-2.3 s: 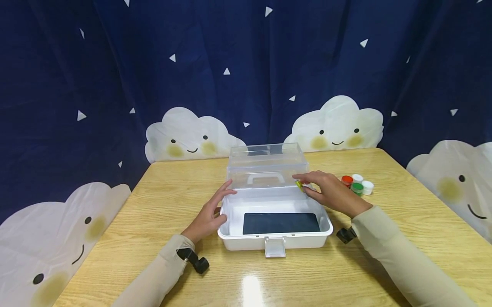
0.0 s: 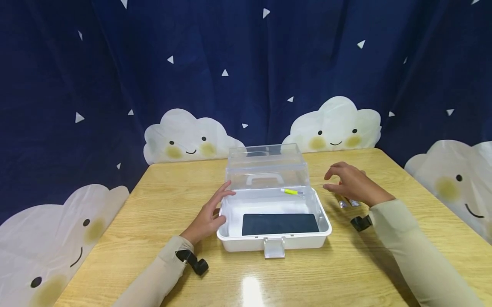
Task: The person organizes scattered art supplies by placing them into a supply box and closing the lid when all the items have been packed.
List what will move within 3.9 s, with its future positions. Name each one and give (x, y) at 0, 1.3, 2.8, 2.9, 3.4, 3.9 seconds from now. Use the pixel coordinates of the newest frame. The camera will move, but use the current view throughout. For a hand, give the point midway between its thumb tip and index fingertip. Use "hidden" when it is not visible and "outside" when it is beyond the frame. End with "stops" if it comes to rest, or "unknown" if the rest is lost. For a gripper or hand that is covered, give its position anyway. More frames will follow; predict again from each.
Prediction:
right hand: (326, 184) (341, 194) (342, 201) stops

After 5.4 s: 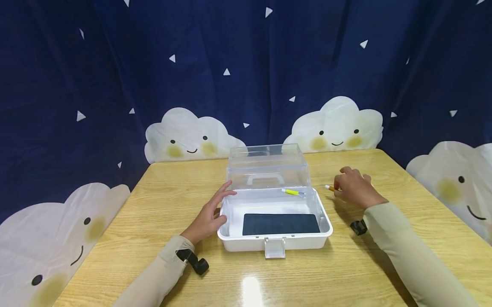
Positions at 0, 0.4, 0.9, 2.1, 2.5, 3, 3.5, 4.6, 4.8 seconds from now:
orange paint tube: (331, 188) (327, 183) (325, 178) (309, 173) (304, 171) (302, 174) (299, 178) (298, 188) (297, 189)
right hand: (337, 191) (334, 186) (331, 180) (314, 175) (309, 175) (306, 177) (303, 181) (302, 190) (302, 189)

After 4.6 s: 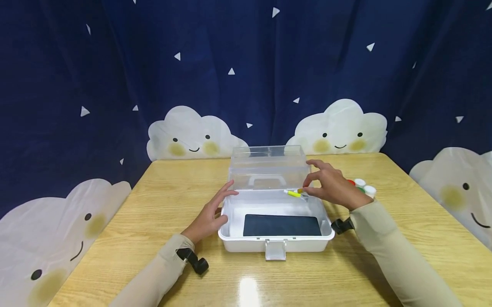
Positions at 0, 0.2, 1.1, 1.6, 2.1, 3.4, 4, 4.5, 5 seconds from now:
right hand: (305, 192) (305, 191) (305, 191) (305, 191) (311, 187) (332, 179) (338, 180) (343, 183) (346, 185)

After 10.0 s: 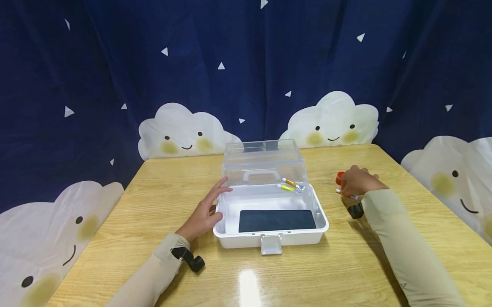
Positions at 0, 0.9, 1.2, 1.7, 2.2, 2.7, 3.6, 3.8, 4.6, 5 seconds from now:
red paint tube: (344, 194) (344, 196) (345, 195) (341, 187) (333, 179) (328, 175) (319, 169) (317, 169) (306, 173) (303, 174)
right hand: (344, 194) (343, 194) (343, 193) (341, 187) (334, 181) (328, 177) (320, 173) (318, 172) (308, 176) (305, 175)

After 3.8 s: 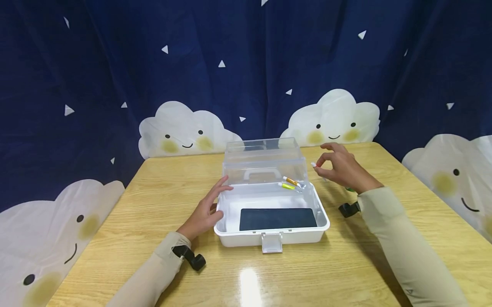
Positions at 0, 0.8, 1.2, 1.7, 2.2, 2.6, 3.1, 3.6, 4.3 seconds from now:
red paint tube: (317, 167) (307, 171) (304, 172) (299, 171) (298, 174) (298, 176) (297, 180) (297, 181) (292, 192)
right hand: (319, 170) (309, 175) (306, 174) (301, 174) (300, 177) (300, 180) (299, 182) (300, 185) (300, 186)

